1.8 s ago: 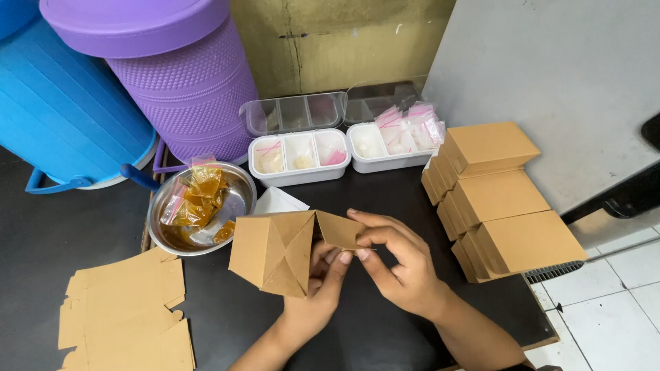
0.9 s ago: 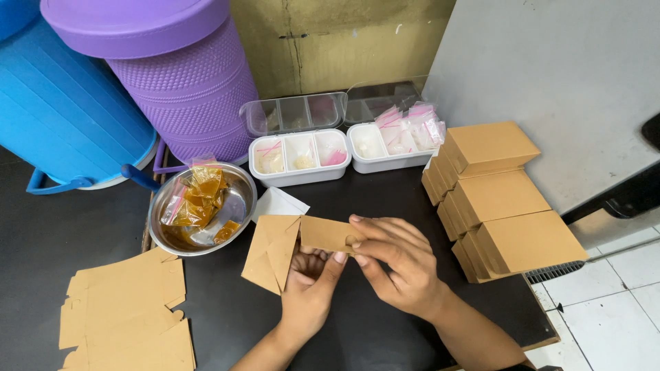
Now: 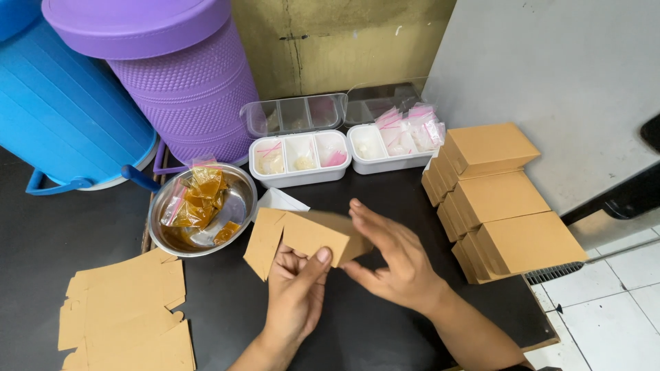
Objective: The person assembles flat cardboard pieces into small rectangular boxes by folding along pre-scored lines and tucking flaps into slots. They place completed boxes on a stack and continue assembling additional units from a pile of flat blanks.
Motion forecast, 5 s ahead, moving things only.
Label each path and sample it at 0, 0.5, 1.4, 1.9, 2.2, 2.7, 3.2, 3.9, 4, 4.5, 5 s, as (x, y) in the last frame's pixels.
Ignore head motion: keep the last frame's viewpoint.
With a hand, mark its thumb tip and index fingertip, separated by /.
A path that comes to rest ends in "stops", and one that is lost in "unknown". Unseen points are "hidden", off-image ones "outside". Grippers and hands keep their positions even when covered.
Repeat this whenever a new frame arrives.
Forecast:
brown cardboard box: (304, 240) (310, 237) (330, 238) (345, 193) (355, 186) (340, 201) (324, 214) (322, 220) (322, 220) (319, 224) (295, 231)
left hand: (324, 254)/(313, 222) (321, 251)/(325, 217) (279, 249)/(282, 217) (259, 249)/(324, 233) (290, 262)/(276, 235) (294, 248)/(281, 199) (265, 252)/(271, 197) (287, 233)/(262, 189) (289, 232)/(265, 189) (279, 225)/(266, 190) (243, 216)/(246, 206)
right hand: (340, 258)/(359, 217) (355, 241)/(348, 217) (365, 246)/(357, 205) (388, 208)/(388, 186) (396, 201)/(395, 182) (399, 217)/(391, 164) (396, 205)/(388, 175) (375, 244)/(382, 205) (372, 246)/(379, 206) (368, 249)/(373, 213) (329, 272)/(321, 262)

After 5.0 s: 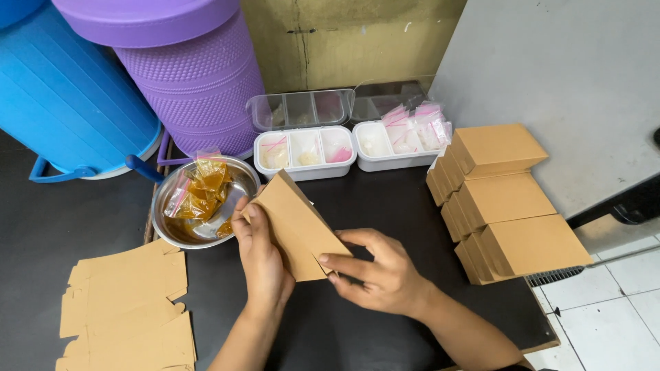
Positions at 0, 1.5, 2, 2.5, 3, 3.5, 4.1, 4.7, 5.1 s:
brown cardboard box: (299, 227) (328, 209) (322, 210) (370, 237) (363, 245) (354, 261) (311, 251) (340, 236) (349, 237)
left hand: (247, 211)/(249, 200) (353, 269)/(344, 268) (350, 271)/(340, 270) (377, 296)/(341, 221) (340, 301)/(315, 209) (336, 271)/(339, 218) (266, 256)/(264, 219) (288, 299)/(250, 209) (321, 250)/(292, 198)
right hand: (332, 268)/(326, 259) (361, 269)/(374, 242) (355, 276)/(366, 245) (408, 222)/(362, 205) (389, 250)/(379, 189) (378, 268)/(359, 209) (339, 291)/(322, 236) (374, 252)/(373, 182) (388, 245)/(390, 177)

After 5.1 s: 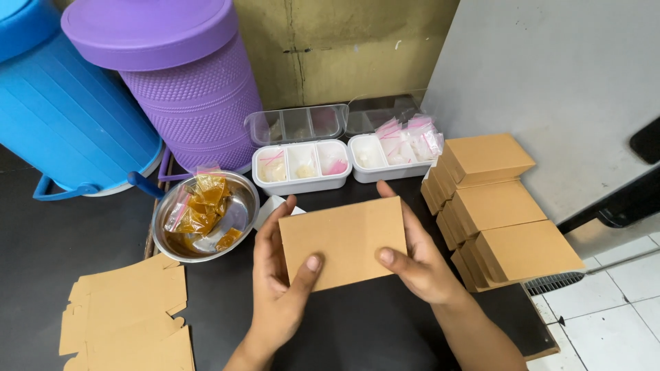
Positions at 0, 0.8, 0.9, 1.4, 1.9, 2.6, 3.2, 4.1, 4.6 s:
brown cardboard box: (342, 243) (350, 249) (348, 250) (351, 267) (391, 294) (486, 188) (493, 190) stops
left hand: (316, 257)/(288, 208) (340, 299)/(299, 211) (339, 295)/(314, 228) (350, 317)/(316, 260) (407, 355)/(341, 314) (492, 220)/(471, 189) (477, 251)/(437, 212) outside/(146, 356) outside/(123, 365)
right hand: (381, 251)/(382, 187) (402, 270)/(387, 205) (400, 275)/(380, 204) (422, 286)/(412, 210) (479, 324)/(481, 286) (525, 225)/(541, 199) (512, 255)/(519, 230) (227, 324)/(235, 333) (178, 356)/(165, 327)

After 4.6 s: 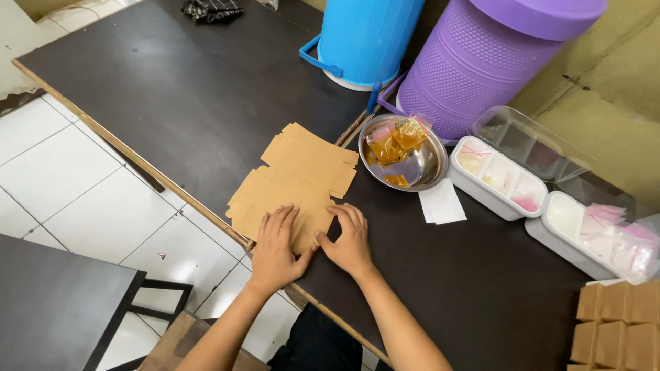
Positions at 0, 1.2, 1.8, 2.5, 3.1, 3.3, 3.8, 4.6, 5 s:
flat cardboard box blank: (292, 188) (307, 201) (412, 272) (448, 294) (485, 352) (493, 345) (543, 334) (492, 288) (462, 326)
flat cardboard box blank: hidden (300, 238) (419, 240) (426, 290) (482, 297) (494, 288) (363, 178) (272, 194) (272, 194)
left hand: (316, 249)/(298, 209) (311, 249)/(246, 224) (388, 244)/(375, 255) (466, 327)/(475, 323) (510, 361)/outside outside/(543, 370) (348, 207)/(343, 193) (337, 268)/(299, 228) (431, 348)/(462, 325)
right hand: (319, 235)/(327, 210) (372, 220)/(375, 223) (528, 284)/(542, 302) outside/(502, 360) outside/(520, 362) outside/(510, 361) outside/(591, 364) (508, 370)/(487, 336) outside

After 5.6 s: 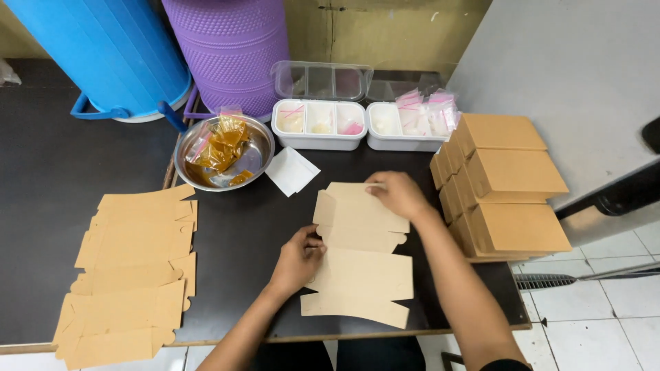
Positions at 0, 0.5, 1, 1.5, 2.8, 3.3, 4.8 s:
flat cardboard box blank: (359, 254) (342, 244) (352, 243) (354, 245) (352, 245) (354, 245) (348, 244)
left hand: (321, 249)/(317, 228) (361, 238)/(360, 204) (358, 227)/(354, 203) (346, 214)/(327, 191) (347, 216)/(329, 191) (346, 216)/(329, 191) (315, 204)/(292, 186)
right hand: (369, 189)/(365, 183) (360, 188)/(357, 183) (342, 229)/(348, 198) (358, 214)/(377, 191) (339, 218)/(347, 189) (389, 182)/(389, 187) (354, 200)/(351, 186)

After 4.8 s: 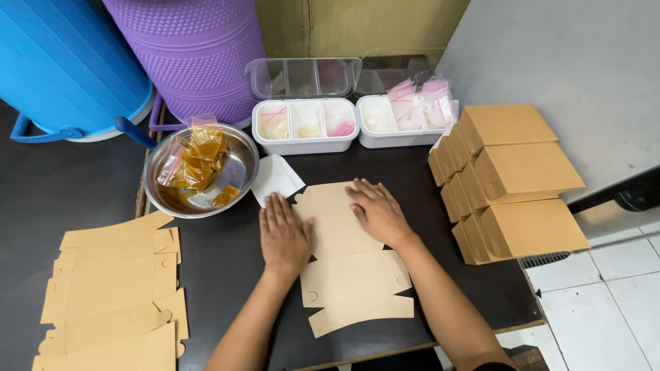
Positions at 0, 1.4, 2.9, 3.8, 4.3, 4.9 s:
flat cardboard box blank: (351, 256) (352, 268) (359, 305) (340, 293) (347, 293) (343, 255)
left hand: (311, 217)/(283, 198) (327, 223)/(326, 203) (336, 257)/(339, 259) (346, 240)/(341, 247) (334, 235)/(332, 248) (314, 210)/(294, 182)
right hand: (352, 207)/(348, 191) (353, 219)/(353, 206) (363, 252)/(368, 254) (357, 242)/(361, 241) (358, 238)/(361, 235) (376, 196)/(381, 189)

